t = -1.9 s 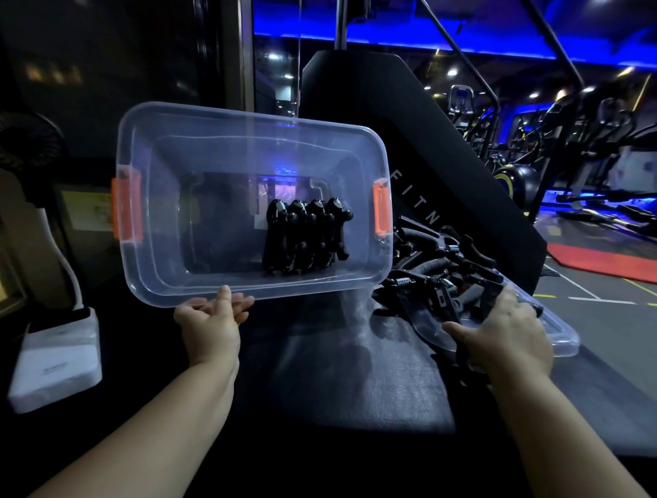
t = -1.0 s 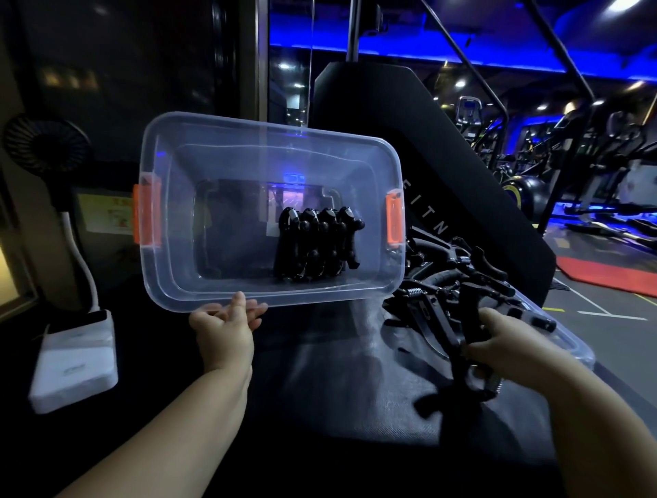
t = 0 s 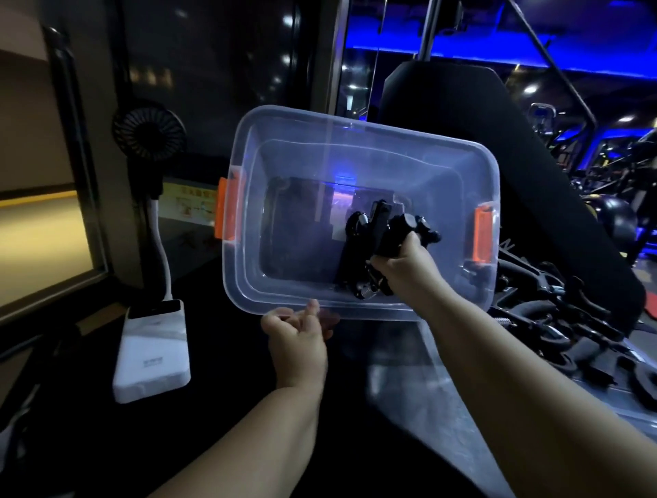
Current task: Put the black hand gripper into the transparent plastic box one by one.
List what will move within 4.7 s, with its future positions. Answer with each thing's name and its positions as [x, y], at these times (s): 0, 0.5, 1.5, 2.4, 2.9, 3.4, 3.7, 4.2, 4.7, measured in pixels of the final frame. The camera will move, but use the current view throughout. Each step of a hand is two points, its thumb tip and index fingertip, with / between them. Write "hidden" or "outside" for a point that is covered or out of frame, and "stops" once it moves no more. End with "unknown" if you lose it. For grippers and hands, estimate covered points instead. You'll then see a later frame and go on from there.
black hand gripper: [375, 252] [346, 251] stops
right hand: [373, 256]/[389, 248] [336, 252]/[353, 245] [345, 248]/[351, 241] [336, 260]/[334, 259] [329, 270]/[331, 258] [349, 262]/[348, 243] [428, 273]/[428, 268] [491, 311]/[498, 303] [482, 319]/[507, 313]

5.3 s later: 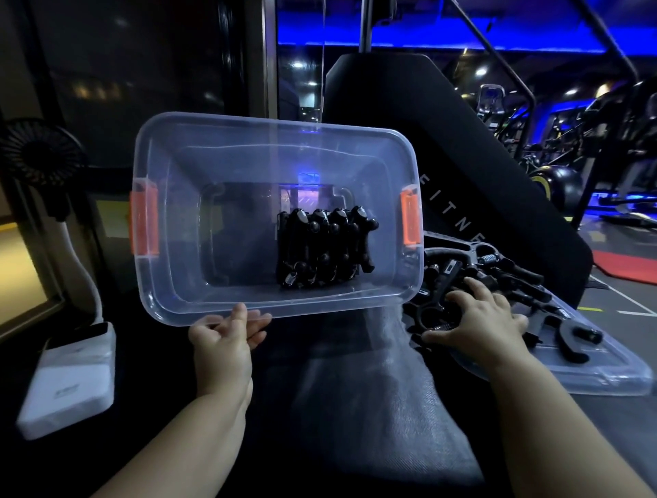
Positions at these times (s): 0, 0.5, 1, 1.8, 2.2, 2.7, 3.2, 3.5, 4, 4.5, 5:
black hand gripper: [441, 300] [441, 305] [443, 310] [449, 281] [454, 270] [355, 245] [284, 249] [271, 252] stops
right hand: [419, 334]/[444, 292] [427, 344]/[435, 305] [418, 341]/[436, 313] [453, 273]/[435, 281] [449, 282]/[438, 266] [357, 249]/[343, 247] [285, 245]/[301, 223] [271, 245]/[267, 200] [273, 238]/[280, 213] [270, 250]/[262, 221] [260, 267]/[267, 226]

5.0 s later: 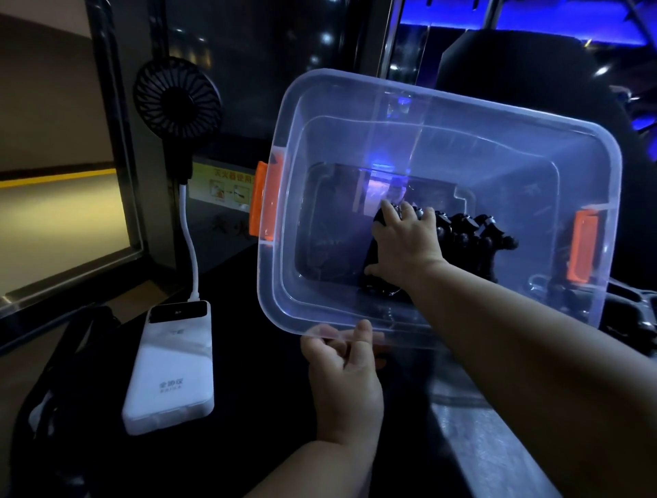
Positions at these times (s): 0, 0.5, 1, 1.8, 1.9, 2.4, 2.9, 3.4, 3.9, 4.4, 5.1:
black hand gripper: hidden hidden hidden hidden hidden [618, 377] [618, 377] [613, 381] [607, 393] [614, 417] [649, 428]
left hand: [360, 321]/[343, 330] [358, 322]/[343, 333] [359, 319]/[342, 329] [357, 315]/[340, 320] stops
right hand: [363, 268]/[377, 222] [363, 274]/[377, 215] [359, 272]/[371, 217] [534, 295]/[554, 269] [578, 310]/[594, 285] [612, 363]/[623, 349] [601, 375]/[639, 375] [590, 406]/[628, 367] [586, 423]/[608, 369] [593, 440]/[595, 401] [617, 444]/[621, 425]

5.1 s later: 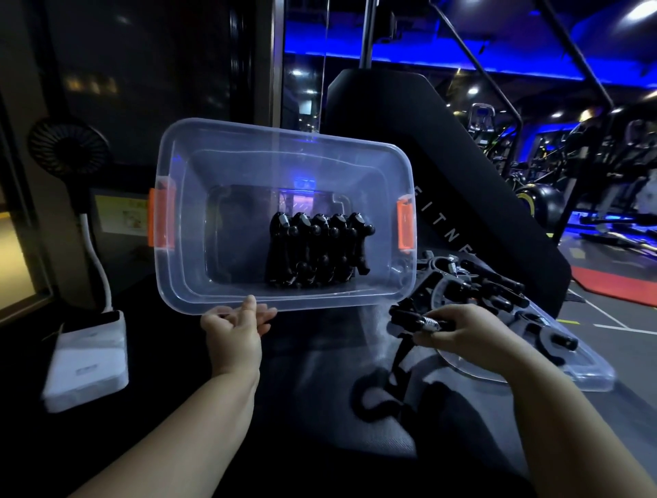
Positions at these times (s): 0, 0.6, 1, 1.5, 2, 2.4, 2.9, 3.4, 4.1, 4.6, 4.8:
black hand gripper: [419, 323] [391, 311] [382, 306] [370, 298] [309, 232] [266, 249] [262, 248] [241, 249] [232, 240] [263, 247] [264, 249]
right hand: [410, 340]/[417, 330] [384, 288]/[410, 310] [379, 299]/[384, 275] [368, 291]/[357, 251] [304, 223]/[307, 184] [261, 237]/[264, 205] [255, 238]/[257, 210] [241, 246]/[236, 238] [225, 237]/[224, 232] [263, 265]/[256, 262] [272, 266]/[260, 264]

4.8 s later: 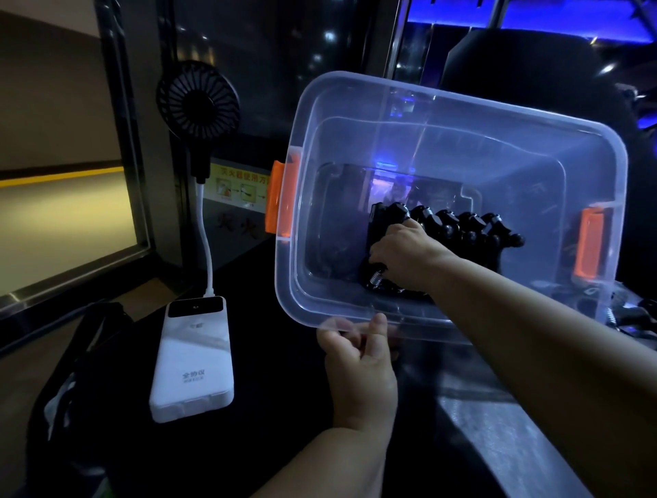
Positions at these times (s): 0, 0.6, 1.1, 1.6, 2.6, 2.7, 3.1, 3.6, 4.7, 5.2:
black hand gripper: hidden hidden hidden hidden [572, 347] [572, 347] [572, 347] [594, 356] [606, 362] [608, 383]
left hand: [375, 313]/[358, 324] [375, 314]/[356, 324] [383, 308]/[351, 323] [382, 306]/[355, 316] [366, 308]/[349, 312] [366, 308]/[350, 312] [368, 309]/[353, 308] [367, 307]/[352, 310] [369, 308]/[356, 317] [368, 307]/[353, 307]
right hand: [384, 268]/[368, 263] [359, 278]/[355, 264] [360, 274]/[360, 265] [362, 268]/[349, 249] [614, 347]/[626, 324] [619, 350]/[634, 328] [583, 356]/[625, 327] [583, 370]/[652, 370] [634, 357]/outside [638, 382]/[656, 330]

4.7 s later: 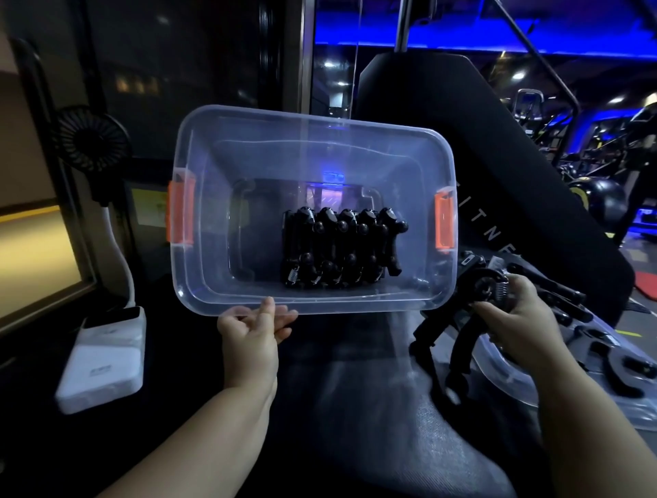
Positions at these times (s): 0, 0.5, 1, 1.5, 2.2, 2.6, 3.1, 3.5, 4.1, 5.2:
black hand gripper: [462, 312] [454, 326] [441, 316] [438, 315] [441, 314] [430, 289] [330, 229] [288, 243] [282, 247] [279, 244]
left hand: [265, 295]/[263, 307] [262, 294]/[252, 297] [262, 295]/[252, 298] [268, 296]/[275, 301] [317, 300]/[303, 303] [315, 299]/[310, 304] [321, 299]/[317, 307] [321, 302]/[304, 306] stops
right hand: [473, 303]/[492, 277] [473, 321]/[472, 277] [453, 317]/[459, 263] [447, 327]/[453, 257] [447, 327]/[455, 256] [433, 300]/[454, 235] [320, 230]/[335, 177] [283, 243]/[290, 198] [275, 240]/[284, 198] [270, 250]/[274, 205]

